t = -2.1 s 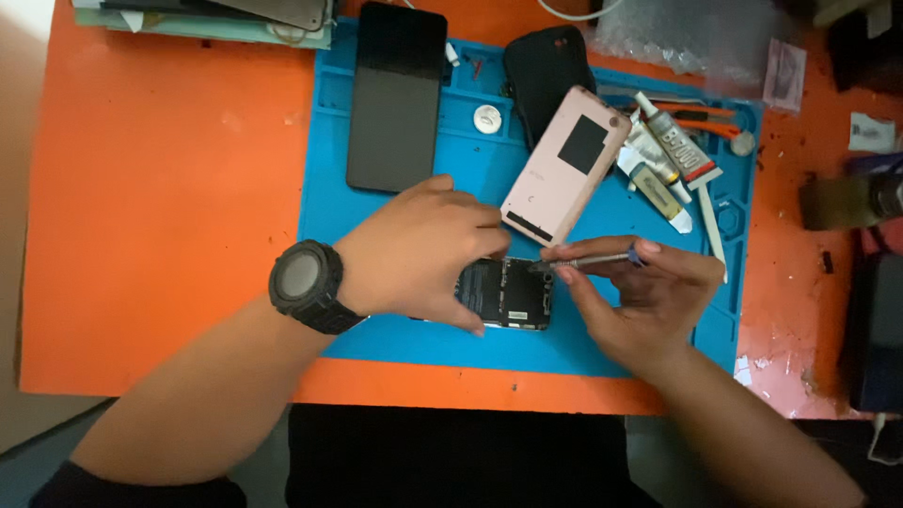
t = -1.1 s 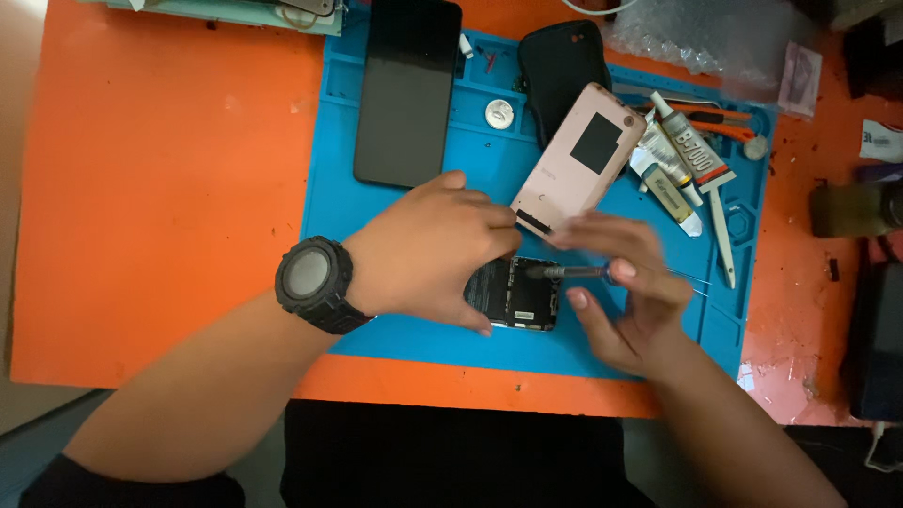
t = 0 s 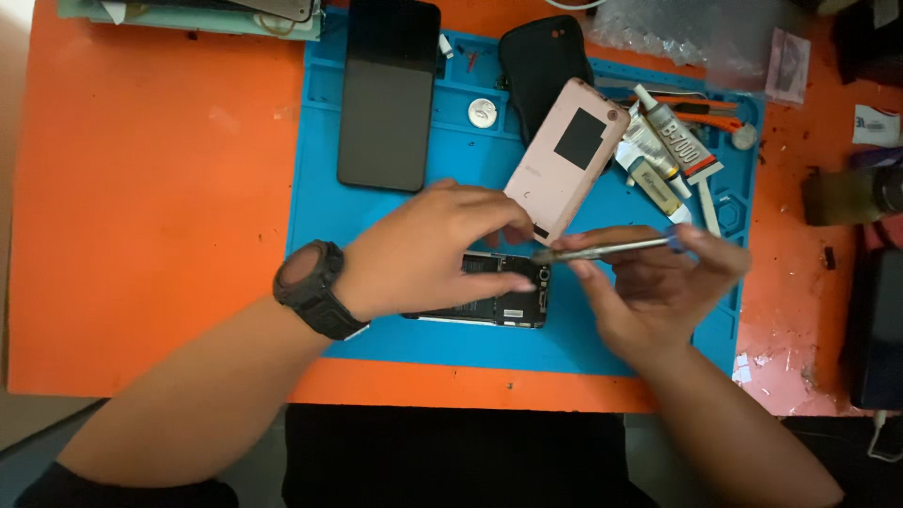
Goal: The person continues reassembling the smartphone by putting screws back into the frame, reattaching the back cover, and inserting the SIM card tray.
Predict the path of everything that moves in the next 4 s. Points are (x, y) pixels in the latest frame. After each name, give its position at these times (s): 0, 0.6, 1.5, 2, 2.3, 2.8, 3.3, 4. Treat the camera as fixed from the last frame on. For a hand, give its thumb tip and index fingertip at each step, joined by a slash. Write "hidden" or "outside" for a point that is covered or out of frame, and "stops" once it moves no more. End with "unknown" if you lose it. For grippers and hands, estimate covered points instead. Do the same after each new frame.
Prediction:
silver precision screwdriver with blue cap: (607, 250) (634, 272) (638, 280) (674, 280) (670, 286) (670, 288) (575, 293) (551, 297)
left hand: (526, 293)/(530, 242) (546, 263)/(557, 252) (543, 254)/(548, 251) (539, 261)/(551, 247) (543, 285)/(553, 266) (549, 277)/(556, 268) (480, 342)/(501, 254) (480, 342)/(497, 261)
right hand: (575, 266)/(674, 242) (589, 276)/(717, 273) (591, 285)/(725, 285) (629, 282)/(773, 296) (628, 283)/(781, 280) (628, 289)/(774, 302) (547, 307)/(634, 292) (542, 316)/(590, 299)

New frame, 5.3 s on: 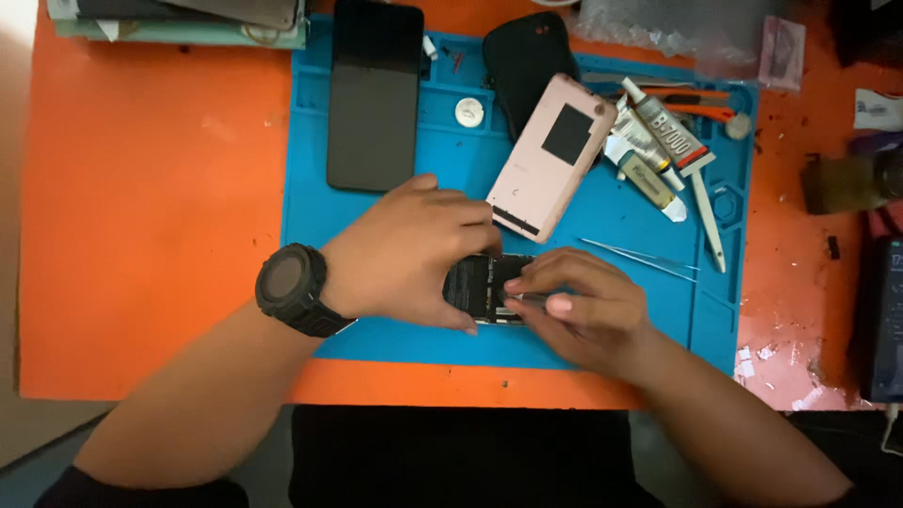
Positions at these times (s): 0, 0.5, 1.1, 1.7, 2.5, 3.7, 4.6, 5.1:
silver precision screwdriver with blue cap: (533, 299) (586, 245) (611, 246) (626, 260) (624, 271) (543, 301) (520, 320) (518, 323)
left hand: (475, 339)/(487, 262) (511, 300)/(506, 250) (538, 285)/(536, 268) (533, 277)/(534, 271) (528, 276)/(525, 267) (484, 343)/(510, 259) stops
right hand: (513, 310)/(553, 301) (543, 271)/(642, 222) (558, 265)/(681, 230) (574, 266)/(709, 256) (577, 277)/(698, 279) (517, 326)/(582, 285) (513, 329)/(542, 324) (521, 334)/(530, 335)

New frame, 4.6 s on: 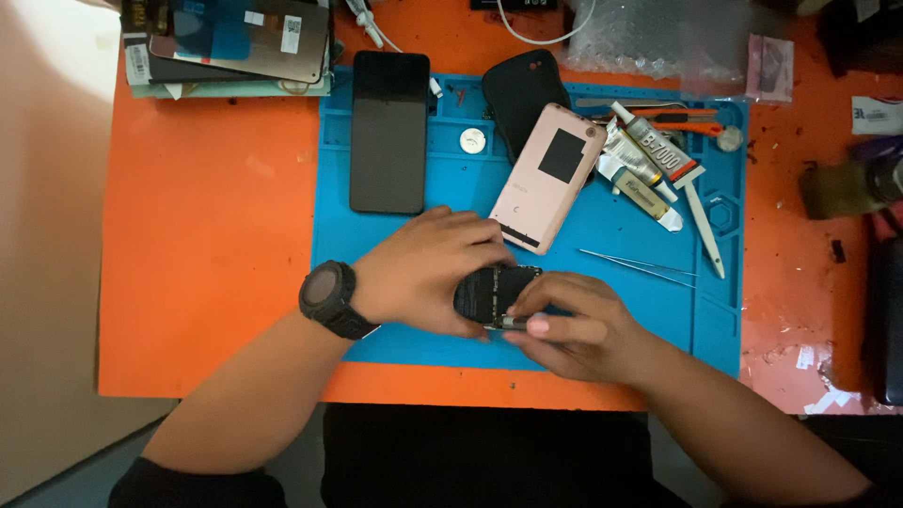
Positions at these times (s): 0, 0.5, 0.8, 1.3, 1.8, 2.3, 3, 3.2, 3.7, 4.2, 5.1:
silver precision screwdriver with blue cap: (518, 323) (516, 326) (516, 326) (517, 323) (513, 325) (521, 313) (589, 244) (592, 246) (611, 266) (633, 269) (632, 280)
left hand: (488, 344)/(508, 269) (489, 345)/(507, 268) (489, 346)/(508, 268) (490, 343)/(509, 268) (486, 346)/(514, 277) (492, 344)/(505, 272) (523, 279)/(526, 269) (523, 281)/(526, 263) (533, 267)/(537, 259) (532, 274)/(536, 260) (530, 278)/(534, 264)
right hand: (515, 333)/(532, 325) (521, 337)/(521, 335) (522, 340)/(528, 338) (516, 331)/(521, 325) (507, 342)/(514, 326) (518, 326)/(534, 298) (562, 271)/(655, 202) (569, 267)/(664, 209) (583, 273)/(688, 258) (603, 276)/(719, 272) (600, 289)/(717, 289)

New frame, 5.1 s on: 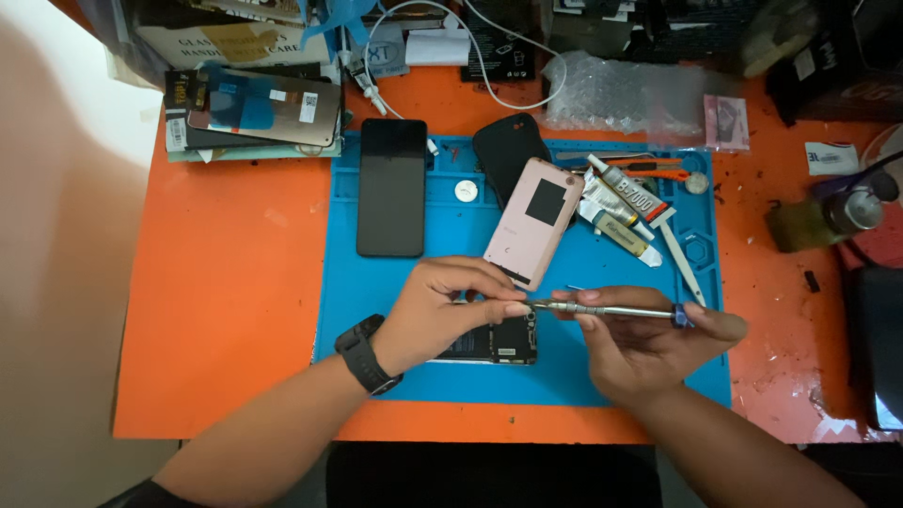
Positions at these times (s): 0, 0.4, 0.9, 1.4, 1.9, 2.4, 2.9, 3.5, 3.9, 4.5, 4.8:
silver precision screwdriver with blue cap: (608, 310) (622, 342) (558, 359) (553, 359) (542, 372) (543, 361) (538, 343) (574, 298) (582, 300) (598, 328) (612, 313)
left hand: (518, 311)/(522, 299) (493, 383)/(520, 313) (495, 373)/(521, 322) (494, 374)/(522, 322) (497, 372)/(522, 325) (495, 370)/(521, 321) (491, 371)/(514, 322) (533, 345)/(542, 319) (535, 329)/(541, 317) (531, 321)/(537, 319) (523, 311)/(524, 306)
right hand: (583, 320)/(679, 314) (594, 347)/(687, 347) (539, 372)/(589, 349) (538, 372)/(583, 352) (537, 381)/(551, 375) (540, 378)/(562, 357) (532, 358)/(555, 325) (581, 308)/(605, 266) (585, 311)/(628, 267) (597, 337)/(671, 312) (618, 318)/(679, 289)

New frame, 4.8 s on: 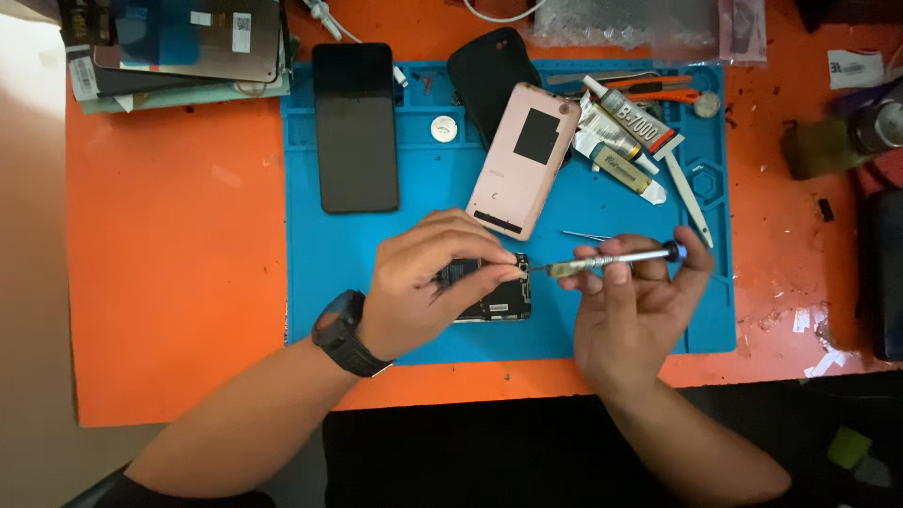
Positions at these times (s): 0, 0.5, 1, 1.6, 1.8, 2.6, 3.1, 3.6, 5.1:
silver precision screwdriver with blue cap: (611, 260) (611, 261) (622, 277) (630, 301) (629, 300) (622, 293) (594, 322) (575, 319) (566, 333)
opened smartphone with exposed black internals: (470, 292) (470, 292) (470, 292) (470, 292) (470, 292) (470, 292) (490, 303) stops
left hand: (512, 268)/(513, 262) (524, 281)/(524, 277) (525, 292)/(524, 274) (530, 293)/(528, 278) (530, 294)/(526, 276) (534, 300)/(527, 280) (502, 340)/(511, 300) stops
right hand: (617, 266)/(685, 229) (617, 266)/(689, 224) (618, 281)/(713, 267) (623, 304)/(746, 308) (623, 302)/(742, 305) (610, 292)/(716, 290) (576, 324)/(648, 324) (561, 329)/(617, 318) (539, 334)/(593, 336)

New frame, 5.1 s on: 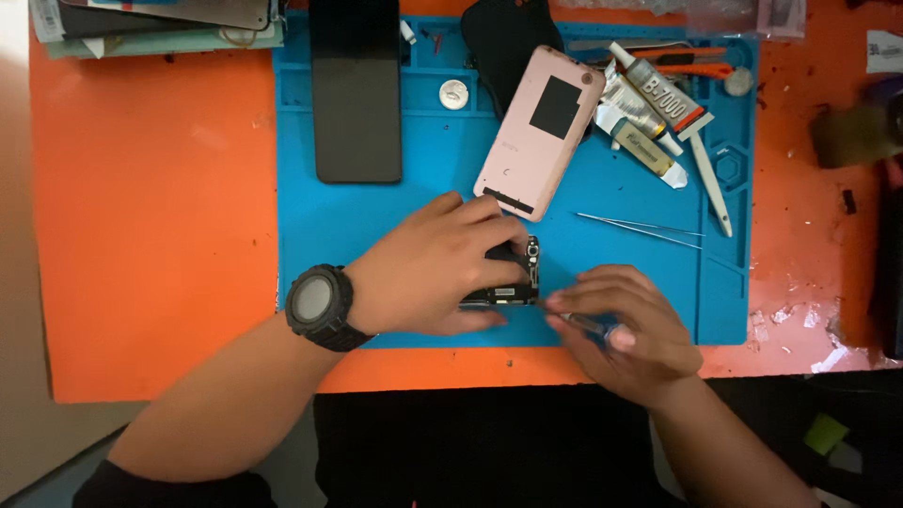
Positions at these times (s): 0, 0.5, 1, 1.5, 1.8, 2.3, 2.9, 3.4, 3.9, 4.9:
silver precision screwdriver with blue cap: (583, 322) (581, 320) (616, 228) (595, 241) (595, 241) (595, 241) (595, 241) hidden hidden hidden
opened smartphone with exposed black internals: (492, 289) (491, 290) (480, 276) (482, 283) (484, 287) (438, 171) (434, 162) (439, 159) (478, 163) (516, 218)
pink phone back cover: (539, 133) (539, 133) (539, 133) (539, 133) (530, 143) (618, 109) (640, 96) (491, 168) (476, 182) (521, 228)
left hand: (504, 320)/(519, 281) (507, 319)/(523, 284) (500, 317)/(520, 239) (493, 323)/(514, 256) (486, 322)/(511, 237) (467, 168)/(449, 120) (378, 144)/(441, 86) (439, 206)/(409, 109) (470, 176)/(477, 105) (495, 214)/(540, 186)
right hand: (549, 320)/(619, 328) (543, 324)/(615, 323) (607, 253)/(612, 220) (590, 188)/(622, 137) (544, 178)/(595, 104) (633, 104)/(621, 75) (700, 98)/(614, 33) (495, 231)/(509, 141) (469, 244)/(491, 149) (586, 182)/(563, 170)

